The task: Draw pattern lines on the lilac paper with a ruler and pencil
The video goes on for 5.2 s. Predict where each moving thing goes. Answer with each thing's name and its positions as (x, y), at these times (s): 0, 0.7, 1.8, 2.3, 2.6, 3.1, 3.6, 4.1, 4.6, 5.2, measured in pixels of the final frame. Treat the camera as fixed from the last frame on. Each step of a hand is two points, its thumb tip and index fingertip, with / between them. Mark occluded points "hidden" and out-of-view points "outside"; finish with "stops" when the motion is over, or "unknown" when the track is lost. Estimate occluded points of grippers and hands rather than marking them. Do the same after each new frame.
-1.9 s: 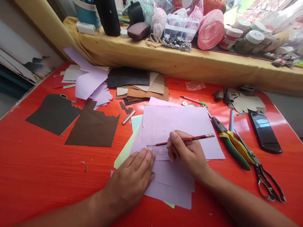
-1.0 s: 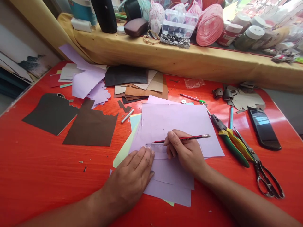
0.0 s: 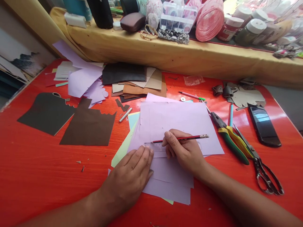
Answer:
red and black pencil: (179, 139) (194, 140) (197, 140) (198, 139) (198, 139) (198, 139) (201, 139) (204, 138) stops
right hand: (165, 131)/(164, 148) (179, 130)/(178, 147) (184, 130)/(181, 146) (184, 130)/(181, 147) (184, 130)/(181, 146) (184, 130)/(181, 147) (187, 131)/(184, 147) (190, 129)/(187, 146) stops

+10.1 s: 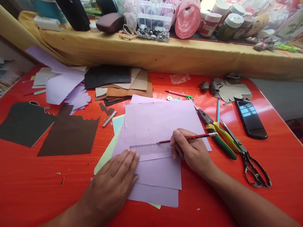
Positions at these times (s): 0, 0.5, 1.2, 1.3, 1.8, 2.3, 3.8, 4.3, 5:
red and black pencil: (187, 138) (187, 138) (187, 138) (189, 136) (190, 132) (189, 132) (189, 133) (193, 131) (192, 131)
clear plastic ruler: (160, 148) (160, 148) (160, 148) (160, 148) (158, 150) (158, 151) (157, 171) stops
left hand: (135, 172)/(139, 156) (135, 172)/(140, 156) (136, 172)/(140, 156) (135, 172)/(140, 156) (134, 171)/(140, 158) (135, 173)/(139, 159) (115, 140)/(115, 137) (117, 137)/(116, 129) (118, 137)/(116, 130)
right hand: (172, 129)/(173, 147) (172, 130)/(173, 148) (173, 130)/(174, 149) (176, 127)/(176, 147) (183, 120)/(180, 137) (183, 120)/(180, 138) (188, 119)/(183, 133) (193, 118)/(184, 130) (193, 118)/(185, 131)

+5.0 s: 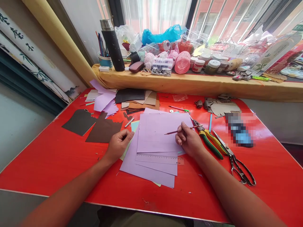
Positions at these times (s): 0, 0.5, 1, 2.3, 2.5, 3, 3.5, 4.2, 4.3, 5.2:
clear plastic ruler: (159, 159) (159, 159) (159, 159) (159, 169) (156, 163) (144, 167) (144, 167) (141, 167) stops
left hand: (134, 134)/(133, 130) (135, 136)/(133, 132) (140, 142)/(135, 145) (138, 156)/(139, 161) (135, 150)/(141, 156) (139, 153)/(142, 151) (141, 156)/(144, 150) stops
right hand: (182, 120)/(179, 131) (179, 122)/(177, 132) (178, 122)/(177, 132) (175, 122)/(175, 133) (176, 122)/(175, 134) (175, 123)/(174, 134) (174, 123)/(173, 134) stops

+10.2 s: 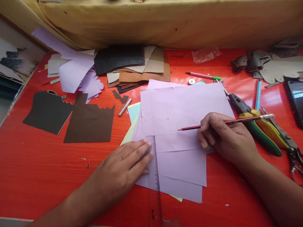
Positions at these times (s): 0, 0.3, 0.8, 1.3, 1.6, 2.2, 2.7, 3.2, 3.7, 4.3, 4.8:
clear plastic ruler: (153, 180) (153, 180) (153, 180) (153, 180) (153, 180) (154, 180) (154, 180) (154, 180) (154, 180) (153, 176) (162, 174)

